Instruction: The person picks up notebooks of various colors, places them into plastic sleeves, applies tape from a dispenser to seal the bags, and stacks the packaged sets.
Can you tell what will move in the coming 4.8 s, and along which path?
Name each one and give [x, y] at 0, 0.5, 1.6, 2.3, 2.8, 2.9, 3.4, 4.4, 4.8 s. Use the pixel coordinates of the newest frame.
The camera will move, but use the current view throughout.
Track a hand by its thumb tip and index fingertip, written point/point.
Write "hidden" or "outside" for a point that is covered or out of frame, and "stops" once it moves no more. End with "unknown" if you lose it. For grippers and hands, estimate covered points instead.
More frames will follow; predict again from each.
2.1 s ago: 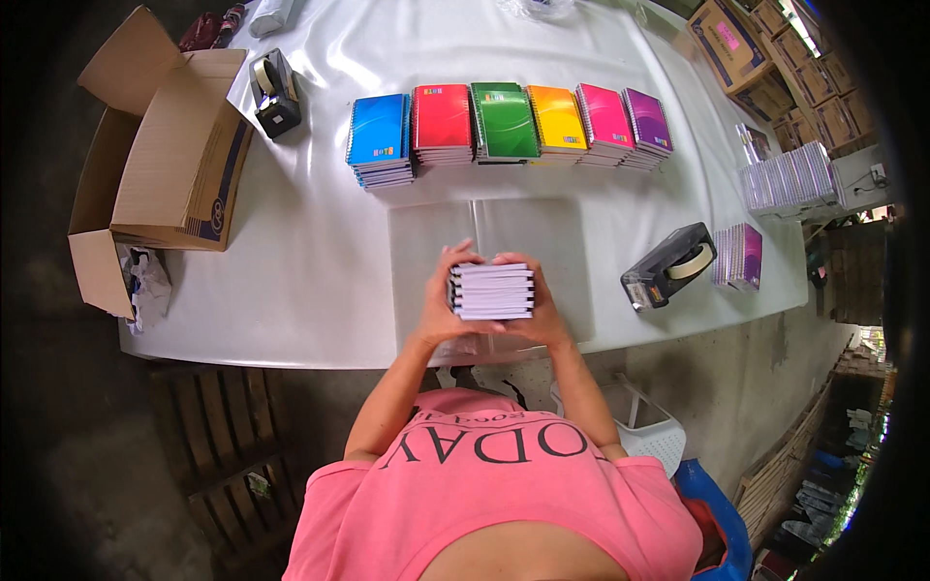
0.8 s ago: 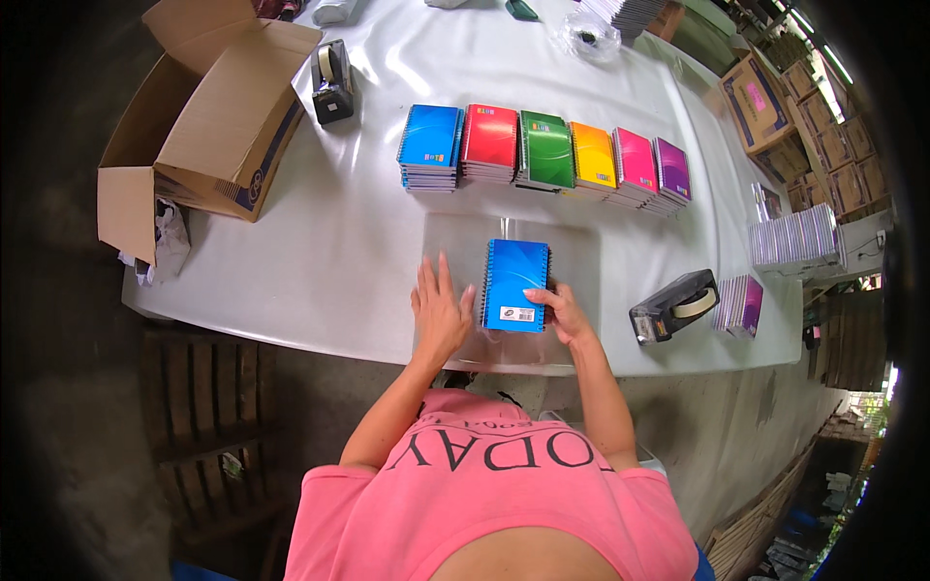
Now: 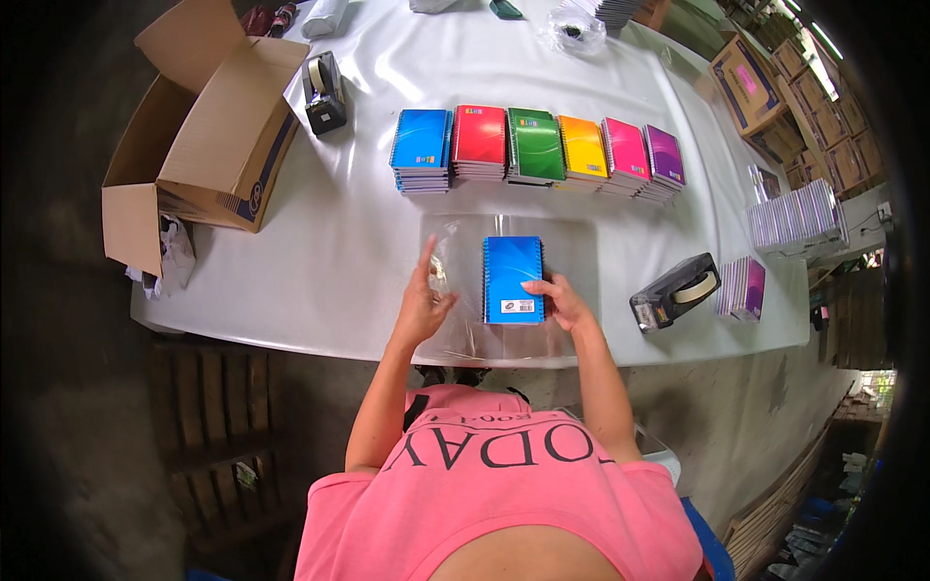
left hand: [452, 295]/[438, 248] [502, 308]/[501, 242] [501, 291]/[508, 255] [505, 309]/[509, 266] [504, 308]/[510, 266] [504, 307]/[510, 266] [497, 303]/[519, 248] [509, 303]/[529, 256] [511, 303]/[525, 261]
right hand: [526, 285]/[518, 274] [519, 282]/[515, 274] [512, 286]/[546, 266] [554, 286]/[566, 283] [583, 294]/[591, 289] [583, 296]/[587, 291] [527, 289]/[552, 279] [545, 227]/[553, 196] [537, 252]/[513, 216]

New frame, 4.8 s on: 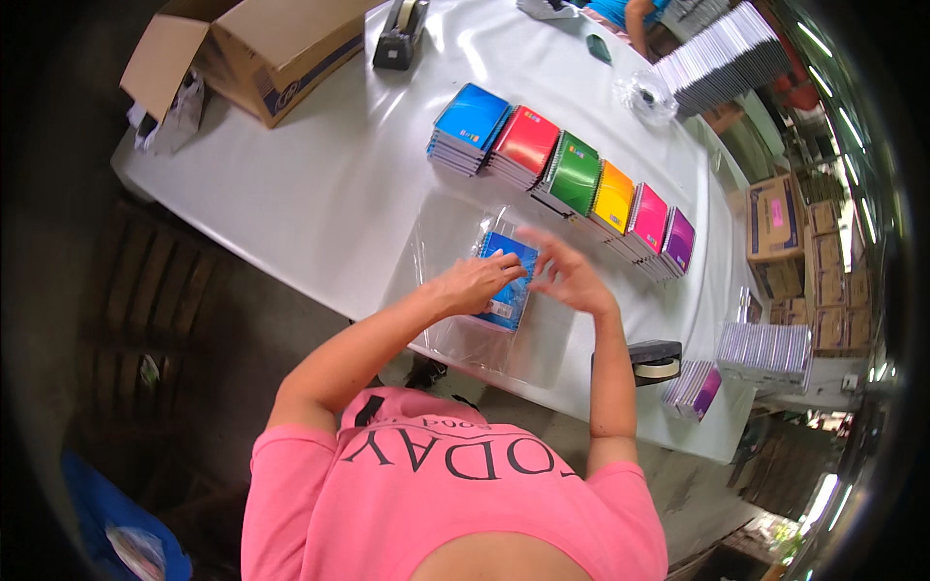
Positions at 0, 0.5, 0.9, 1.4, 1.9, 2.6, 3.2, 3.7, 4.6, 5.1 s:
bundle of spiral notebooks: [504, 280] [500, 283] [503, 288] [502, 285] [504, 287] [501, 287] [505, 280] [482, 290] stops
clear plastic wrapping sheet: [501, 285] [498, 288] [501, 292] [499, 289] [502, 292] [498, 292] [505, 280] [485, 295] stops
left hand: [487, 308]/[519, 276] [493, 322]/[514, 256] [508, 304]/[515, 247] [490, 296]/[507, 261] [492, 296]/[512, 253] [489, 295]/[510, 251] [502, 329]/[474, 232] [464, 342]/[452, 249] [433, 305]/[439, 252] [432, 320]/[487, 297]
right hand: [536, 271]/[531, 228] [516, 290]/[520, 282] [510, 290]/[503, 246] [582, 325]/[625, 317] [641, 389]/[635, 384] [502, 285]/[543, 238] [500, 295]/[546, 261] [455, 315]/[512, 274] [493, 345]/[545, 311] [487, 340]/[507, 298]

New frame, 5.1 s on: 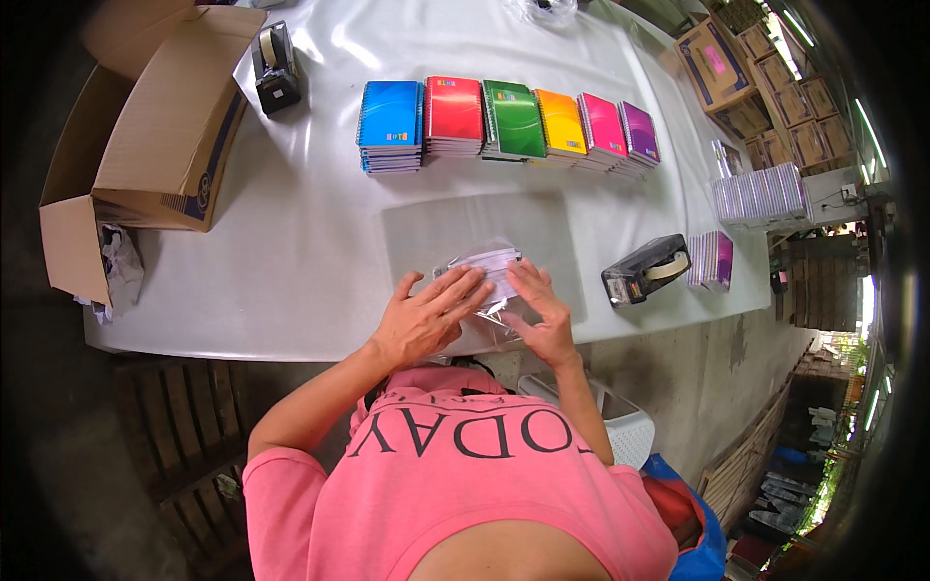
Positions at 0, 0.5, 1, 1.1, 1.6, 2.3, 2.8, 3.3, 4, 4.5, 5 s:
left hand: [451, 327]/[490, 285] [466, 295]/[483, 241] [475, 289]/[500, 253] [469, 320]/[489, 273] [452, 336]/[492, 292] [434, 344]/[495, 305] [493, 302]/[505, 278] [478, 255]/[469, 247] [478, 269]/[479, 243] [484, 302]/[496, 284] [481, 301]/[493, 284]
right hand: [508, 318]/[507, 276] [505, 304]/[490, 282] [506, 302]/[486, 276] [503, 315]/[489, 280] [653, 278]/[642, 278] [508, 288]/[514, 201] [523, 307]/[517, 277] [495, 266]/[487, 240] [500, 259]/[494, 249] [623, 273]/[650, 268] [632, 304]/[654, 305]

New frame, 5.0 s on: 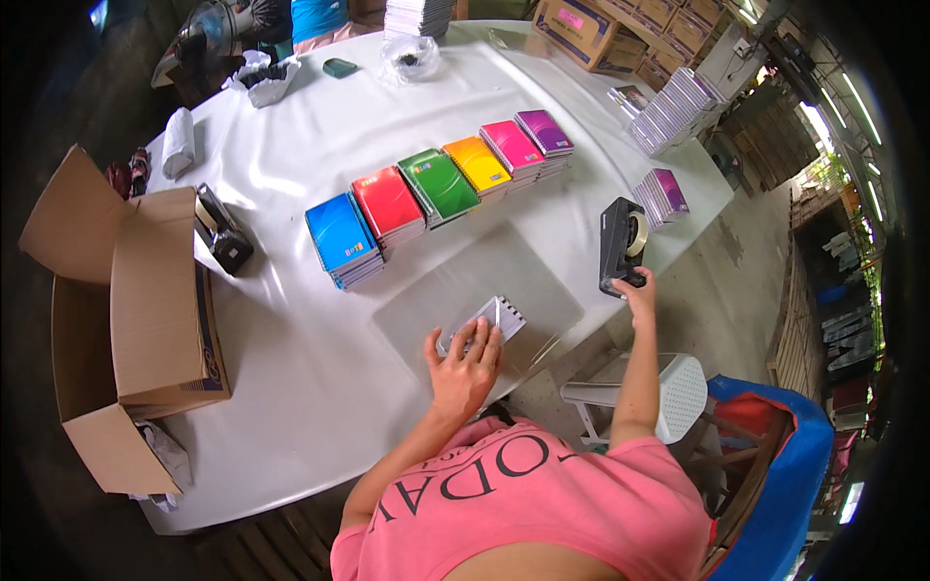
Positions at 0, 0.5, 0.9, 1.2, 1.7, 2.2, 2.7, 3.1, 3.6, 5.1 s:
left hand: [489, 347]/[491, 329] [486, 345]/[491, 328] [485, 349]/[488, 333] [491, 348]/[485, 330] [500, 350]/[488, 298] [467, 366]/[433, 324] [469, 373]/[419, 349] [479, 362]/[453, 352] [483, 353]/[464, 344] [472, 356]/[419, 334]
right hand: [614, 274]/[633, 263] [645, 283]/[637, 271] [595, 292]/[586, 292] [495, 315]/[494, 341] [485, 358]/[500, 361] [483, 350]/[474, 295] [502, 347]/[476, 269] [489, 344]/[474, 270] [497, 338]/[491, 256] [503, 339]/[503, 279]

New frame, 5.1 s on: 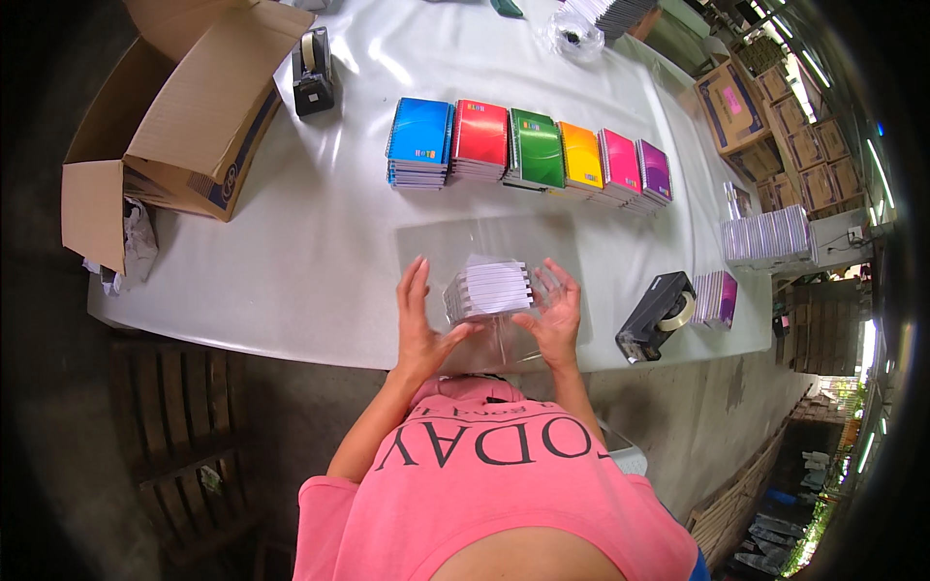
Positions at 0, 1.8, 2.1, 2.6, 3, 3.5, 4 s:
left hand: [471, 318]/[437, 264] [439, 333]/[496, 286] [426, 336]/[500, 299] [425, 333]/[501, 299] [419, 331]/[502, 300] [427, 334]/[497, 294] [495, 291]/[496, 276]
right hand: [507, 322]/[542, 269] [487, 241]/[474, 228] [663, 320]/[669, 321] [636, 357]/[632, 358] [556, 290]/[561, 220] [525, 311]/[518, 263] [516, 304]/[540, 229]

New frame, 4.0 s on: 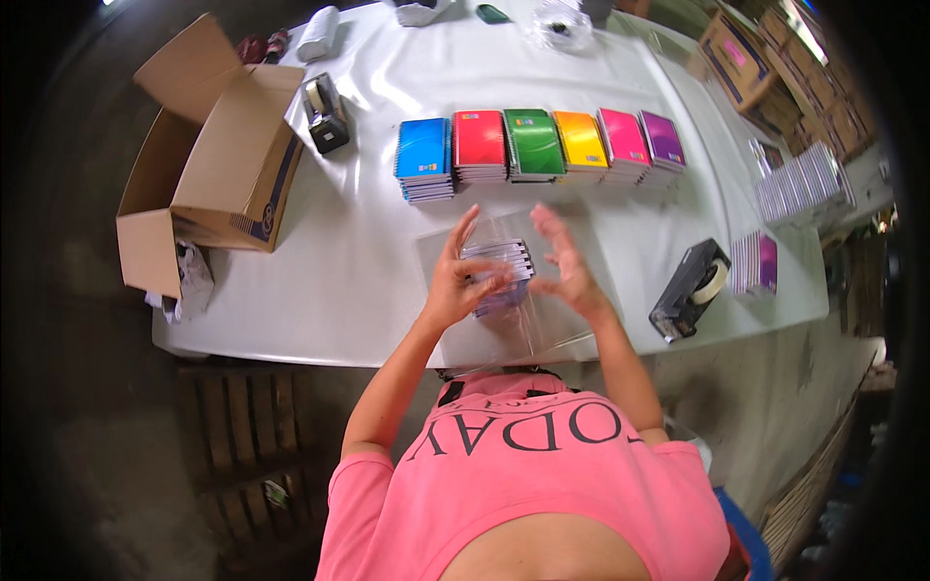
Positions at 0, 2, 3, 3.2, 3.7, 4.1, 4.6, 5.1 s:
bundle of spiral notebooks: [497, 275] [518, 291] [520, 292] [521, 293] [617, 295] [797, 270] [772, 259] [772, 259]
clear plastic wrapping sheet: [497, 277] [518, 293] [519, 294] [520, 295] [617, 295] [797, 270] [772, 259] [772, 259]
pile of clear plastic sheets: [516, 282] [516, 282] [516, 282] [516, 282] [516, 282] [516, 282] [520, 284] [534, 288]
left hand: [508, 281]/[507, 267] [500, 311]/[508, 291] [499, 316]/[513, 287] [491, 318]/[513, 286] [559, 364]/[589, 318] [503, 296]/[473, 258] [479, 288]/[441, 256] [470, 306]/[441, 284]
right hand: [522, 289]/[540, 215] [706, 314]/[694, 313] [519, 297]/[506, 320] [518, 322]/[516, 345] [645, 322]/[650, 286] [805, 292]/[804, 284] [787, 270]/[797, 270] [594, 276]/[623, 264]

